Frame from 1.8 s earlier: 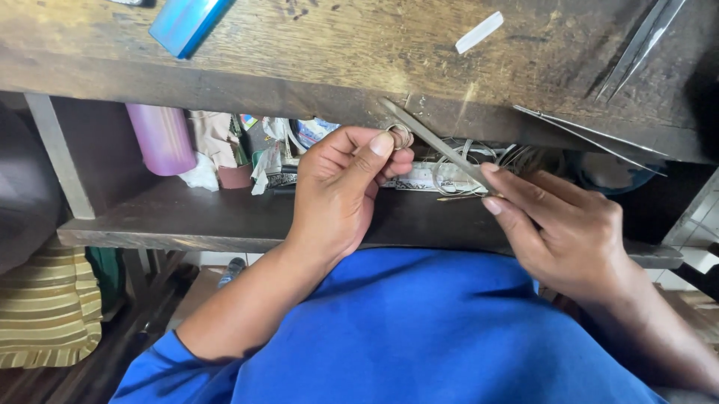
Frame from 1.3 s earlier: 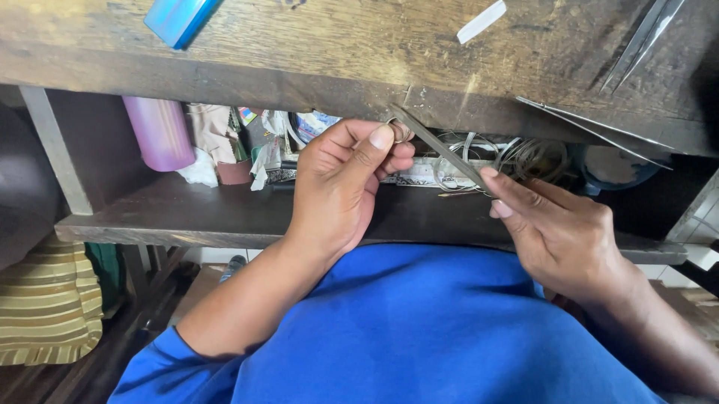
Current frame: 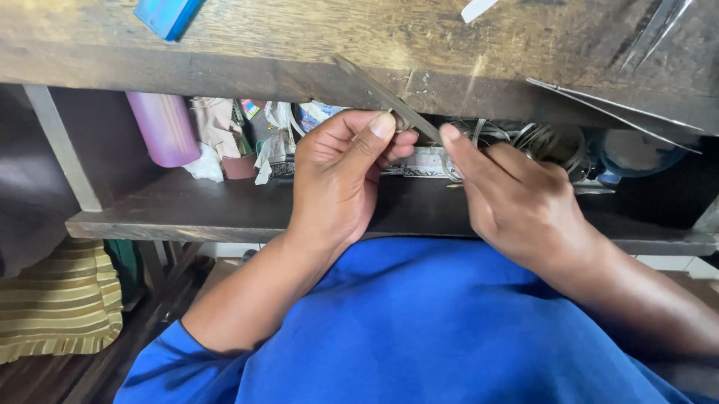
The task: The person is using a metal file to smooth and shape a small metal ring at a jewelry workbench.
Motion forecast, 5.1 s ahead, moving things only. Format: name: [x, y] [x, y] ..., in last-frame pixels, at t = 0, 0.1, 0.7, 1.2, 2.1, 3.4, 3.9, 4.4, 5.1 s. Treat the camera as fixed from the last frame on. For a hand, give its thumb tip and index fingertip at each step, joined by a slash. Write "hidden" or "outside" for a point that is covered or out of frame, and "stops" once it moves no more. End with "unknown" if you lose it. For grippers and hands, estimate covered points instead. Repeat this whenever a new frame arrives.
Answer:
small silver ring: [400, 121] [400, 122] [405, 118] [440, 156] [406, 131] [397, 120] [393, 123] [400, 125] [415, 179]
metal hand file: [399, 107] [392, 99] [421, 135] [422, 103] [449, 118] [429, 137] [419, 129] [407, 113] [383, 171]
left hand: [387, 123]/[395, 128] [387, 122]/[395, 129] [386, 125]/[391, 132] [424, 159]/[433, 162] [396, 139]/[403, 139] [383, 124]/[389, 127] [382, 126]/[388, 130] [389, 127]/[394, 136] [431, 189]/[434, 192]
right hand: [472, 163]/[454, 139] [466, 161]/[451, 133] [480, 187]/[468, 161] [486, 201]/[473, 153] [510, 195]/[492, 157] [499, 177]/[480, 154] [492, 173]/[469, 151] [485, 174]/[460, 146] [488, 215]/[455, 192]

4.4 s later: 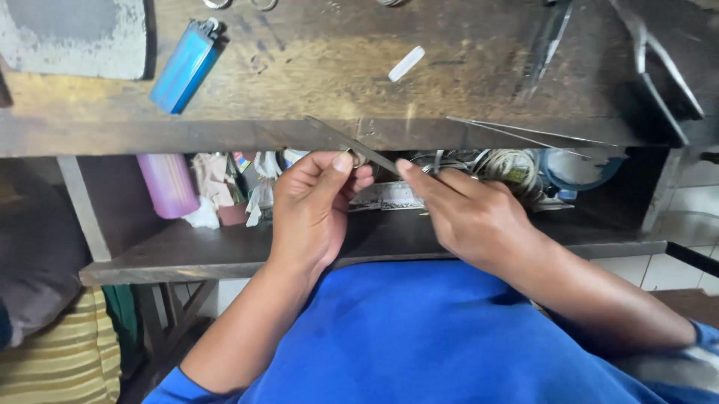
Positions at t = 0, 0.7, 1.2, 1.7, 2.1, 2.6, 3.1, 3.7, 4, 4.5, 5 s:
small silver ring: [355, 157] [371, 198] [355, 165] [358, 155] [375, 173] hidden hidden hidden [367, 167] [353, 153] [352, 151]
metal hand file: [361, 148] [329, 183] [358, 143] [402, 161] [377, 146] [315, 148] [318, 143] [320, 148] [333, 129] [411, 160] [375, 159]
left hand: [346, 159]/[352, 166] [385, 204]/[389, 208] [351, 170]/[357, 173] [347, 161]/[354, 166] [366, 174]/[374, 183] [380, 188]/[387, 199] [377, 185]/[384, 190] [377, 184]/[386, 192] [360, 171]/[365, 179] [342, 158]/[351, 162] [340, 156]/[349, 161]
right hand: [432, 190]/[406, 169] [419, 213]/[385, 195] [429, 194]/[408, 169] [463, 197]/[445, 170] [437, 196]/[426, 161] [386, 198]/[373, 161] [397, 190]/[379, 158] [398, 188]/[377, 162] [400, 186]/[393, 148] [468, 195]/[450, 175] [439, 193]/[419, 172]

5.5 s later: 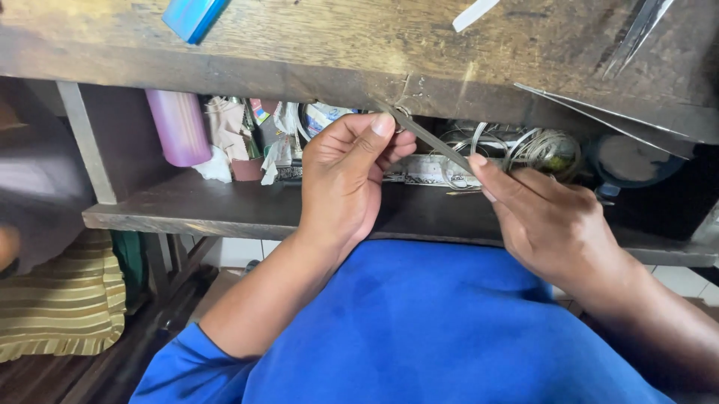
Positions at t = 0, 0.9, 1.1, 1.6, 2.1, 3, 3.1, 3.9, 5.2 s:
small silver ring: [399, 119] [420, 146] [431, 153] [432, 169] [400, 122] [397, 112] [398, 112] [395, 115] [394, 120]
metal hand file: [430, 139] [401, 83] [383, 91] [368, 99] [458, 126] [409, 121] [423, 133] [406, 121] [395, 107]
left hand: [385, 123]/[390, 129] [404, 148]/[414, 150] [410, 156]/[427, 155] [414, 169]/[429, 166] [385, 130]/[392, 131] [384, 118]/[390, 125] stops
right hand: [490, 181]/[476, 158] [476, 160]/[479, 126] [445, 178]/[456, 131] [445, 175]/[443, 133] [512, 177]/[503, 142] [477, 165]/[461, 138] [491, 175]/[475, 149] [478, 167]/[456, 142] [462, 159]/[445, 131]

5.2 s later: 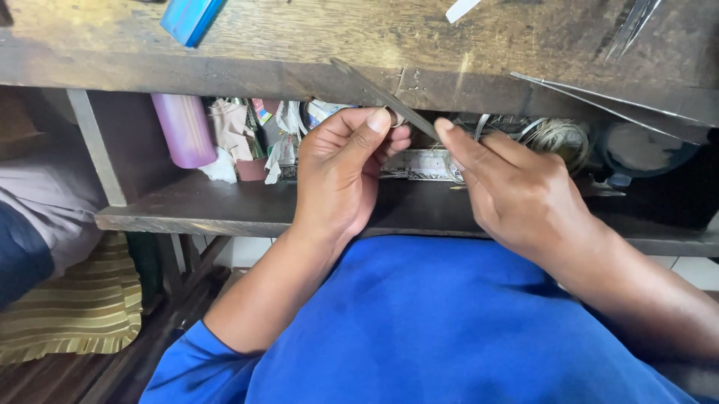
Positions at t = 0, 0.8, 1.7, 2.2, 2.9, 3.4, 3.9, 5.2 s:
small silver ring: [394, 117] [402, 116] [416, 139] [540, 156] [502, 154] [509, 146] [510, 148] [513, 139]
metal hand file: [395, 104] [365, 149] [384, 179] [621, 46] [499, 59] [469, 64] [551, 45] [555, 47]
left hand: [382, 118]/[388, 123] [390, 125]/[390, 130] [403, 140]/[407, 142] [532, 150]/[509, 158] [497, 146]/[513, 146] [502, 163]/[511, 134] [505, 168]/[518, 127] [507, 161]/[518, 121]
right hand: [465, 154]/[446, 127] [474, 178]/[442, 160] [492, 199]/[468, 186] [604, 151]/[624, 79] [493, 160]/[556, 111] [505, 156]/[555, 115] [519, 148]/[575, 71] [530, 141]/[578, 70]

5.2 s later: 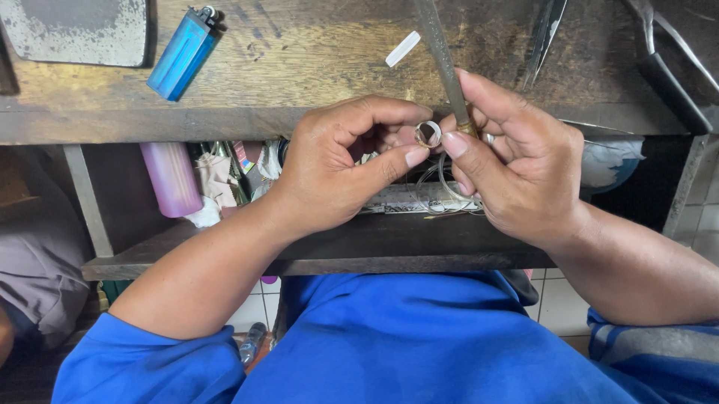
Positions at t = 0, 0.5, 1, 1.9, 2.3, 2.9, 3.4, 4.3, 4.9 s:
small silver ring: [428, 135] [425, 137] [424, 138] [424, 133] [422, 132] [407, 128] [428, 141] [381, 169] [342, 141]
metal hand file: [444, 58] [441, 62] [442, 62] [438, 63] [437, 65] [453, 101] [453, 109] [319, 124] [403, 147]
left hand: [423, 152]/[426, 117] [415, 141]/[421, 122] [415, 150]/[422, 125] [414, 151]/[420, 110] [416, 151]/[417, 111] [410, 135]/[390, 147] [420, 143]/[419, 164] [377, 178]/[388, 177] [333, 148]/[343, 150]
right hand: [448, 139]/[464, 73] [434, 147]/[465, 81] [431, 145]/[463, 78] [431, 142]/[462, 80] [431, 141]/[462, 81] [425, 141]/[462, 81] [421, 139]/[452, 98] [385, 173]/[381, 135] [463, 189]/[445, 156]

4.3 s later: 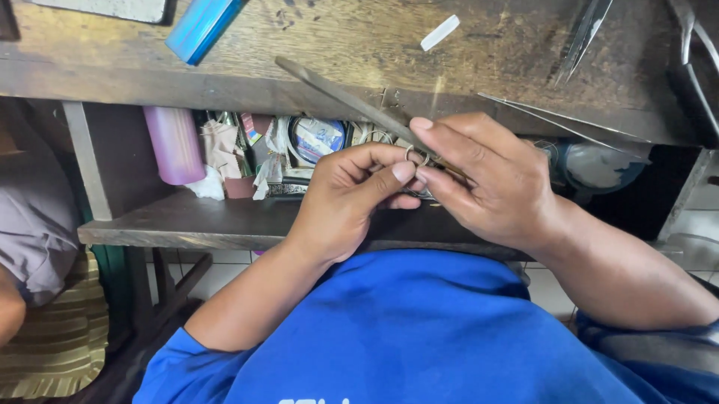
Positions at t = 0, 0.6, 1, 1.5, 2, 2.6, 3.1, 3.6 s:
small silver ring: [417, 157] [375, 124] [372, 124] [378, 125] [388, 141] [432, 50] outside outside
metal hand file: [359, 105] [434, 136] [377, 116] [384, 126] [471, 60] [514, 76] [513, 77] [605, 68]
left hand: [410, 167]/[419, 165] [365, 130]/[374, 133] [364, 128]/[374, 133] [370, 129]/[375, 135] [381, 152]/[383, 155] [436, 63]/[430, 35] outside [438, 150]/[446, 130]
right hand: [419, 162]/[424, 124] [490, 184]/[479, 149] [452, 162]/[428, 132] [449, 176]/[429, 140] [525, 143]/[518, 100] [554, 145]/[555, 109] [564, 149]/[567, 116] [635, 148]/[649, 109]

